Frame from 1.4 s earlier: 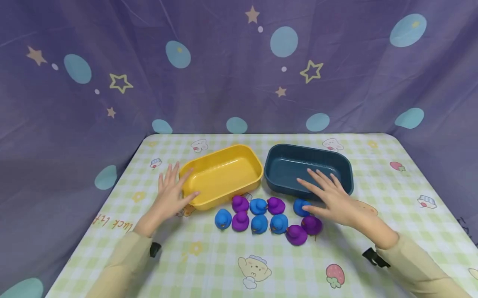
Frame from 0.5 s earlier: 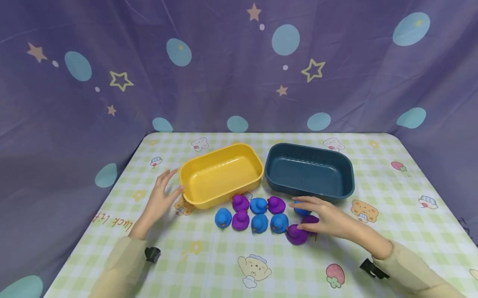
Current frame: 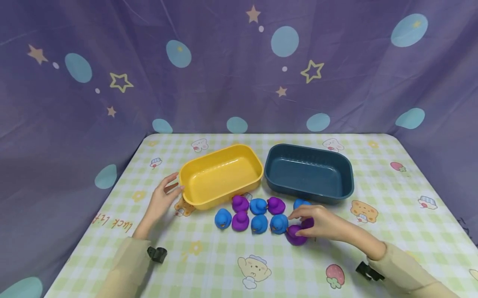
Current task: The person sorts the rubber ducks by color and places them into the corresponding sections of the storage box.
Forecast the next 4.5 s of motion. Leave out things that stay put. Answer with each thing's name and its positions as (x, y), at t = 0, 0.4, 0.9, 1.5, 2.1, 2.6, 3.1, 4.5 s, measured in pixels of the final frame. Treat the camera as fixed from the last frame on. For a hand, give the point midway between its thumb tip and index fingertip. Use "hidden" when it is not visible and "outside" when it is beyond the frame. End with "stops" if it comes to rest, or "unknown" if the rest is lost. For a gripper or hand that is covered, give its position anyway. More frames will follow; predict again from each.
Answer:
purple rubber duck: (296, 235) (296, 235) (296, 235) (294, 234) (281, 213) (270, 197) (252, 179) (214, 178)
right hand: (287, 227) (286, 231) (287, 234) (286, 231) (273, 212) (261, 194) (244, 176) (205, 174)

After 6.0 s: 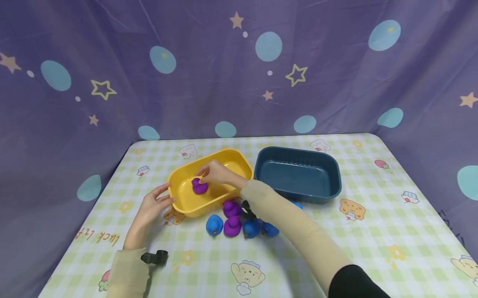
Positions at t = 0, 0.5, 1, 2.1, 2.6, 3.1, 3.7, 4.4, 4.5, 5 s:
purple rubber duck: (302, 226) (302, 226) (302, 226) (302, 226) (302, 226) (301, 226) (301, 226) (301, 226) (301, 225) (294, 215)
right hand: (193, 179) (202, 181) (228, 186) (277, 206) (287, 218) (291, 225) (293, 226) (294, 226) (293, 224) (287, 215)

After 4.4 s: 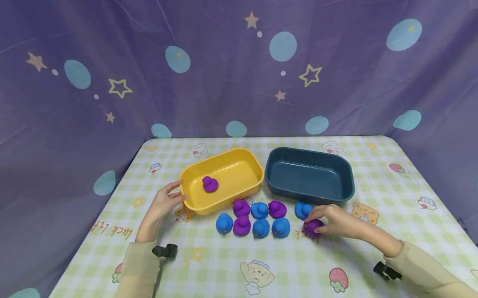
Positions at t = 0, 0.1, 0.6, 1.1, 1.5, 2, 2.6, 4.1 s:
purple rubber duck: (314, 228) (314, 227) (307, 216) (295, 205) (285, 197) (269, 190) (249, 185) (218, 190)
right hand: (304, 227) (304, 226) (298, 216) (285, 204) (276, 197) (260, 189) (240, 184) (208, 189)

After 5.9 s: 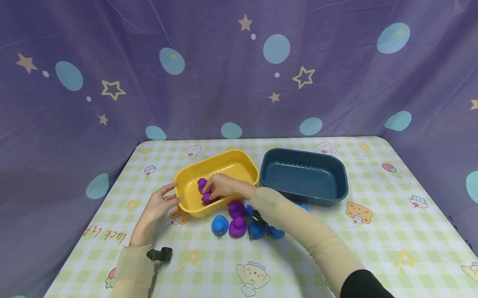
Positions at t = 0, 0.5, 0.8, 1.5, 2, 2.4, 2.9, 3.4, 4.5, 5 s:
right hand: (201, 195) (205, 192) (209, 192) (223, 194) (239, 196) (248, 199) (256, 203) (258, 205) (260, 209) (261, 209)

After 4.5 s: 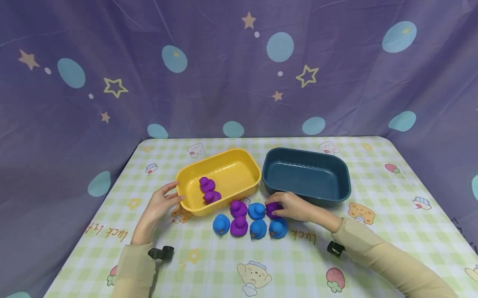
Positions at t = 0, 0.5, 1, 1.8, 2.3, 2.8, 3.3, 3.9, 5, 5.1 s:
purple rubber duck: (274, 209) (274, 209) (275, 210) (273, 206) (269, 200) (261, 191) (251, 184) (243, 178) (232, 178) (231, 178)
right hand: (262, 209) (263, 209) (265, 208) (264, 205) (259, 198) (252, 190) (242, 182) (233, 177) (222, 176) (221, 176)

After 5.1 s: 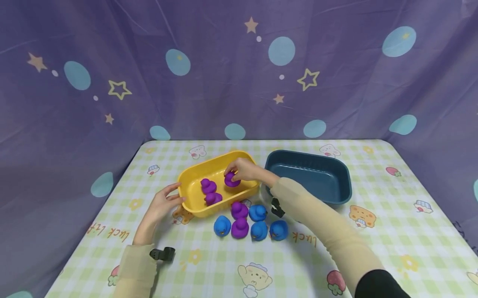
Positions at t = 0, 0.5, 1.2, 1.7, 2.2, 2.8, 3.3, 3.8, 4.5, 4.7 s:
right hand: (223, 178) (221, 177) (219, 177) (218, 177) (218, 177) (220, 179) (225, 189) (225, 204) (229, 219) (230, 221)

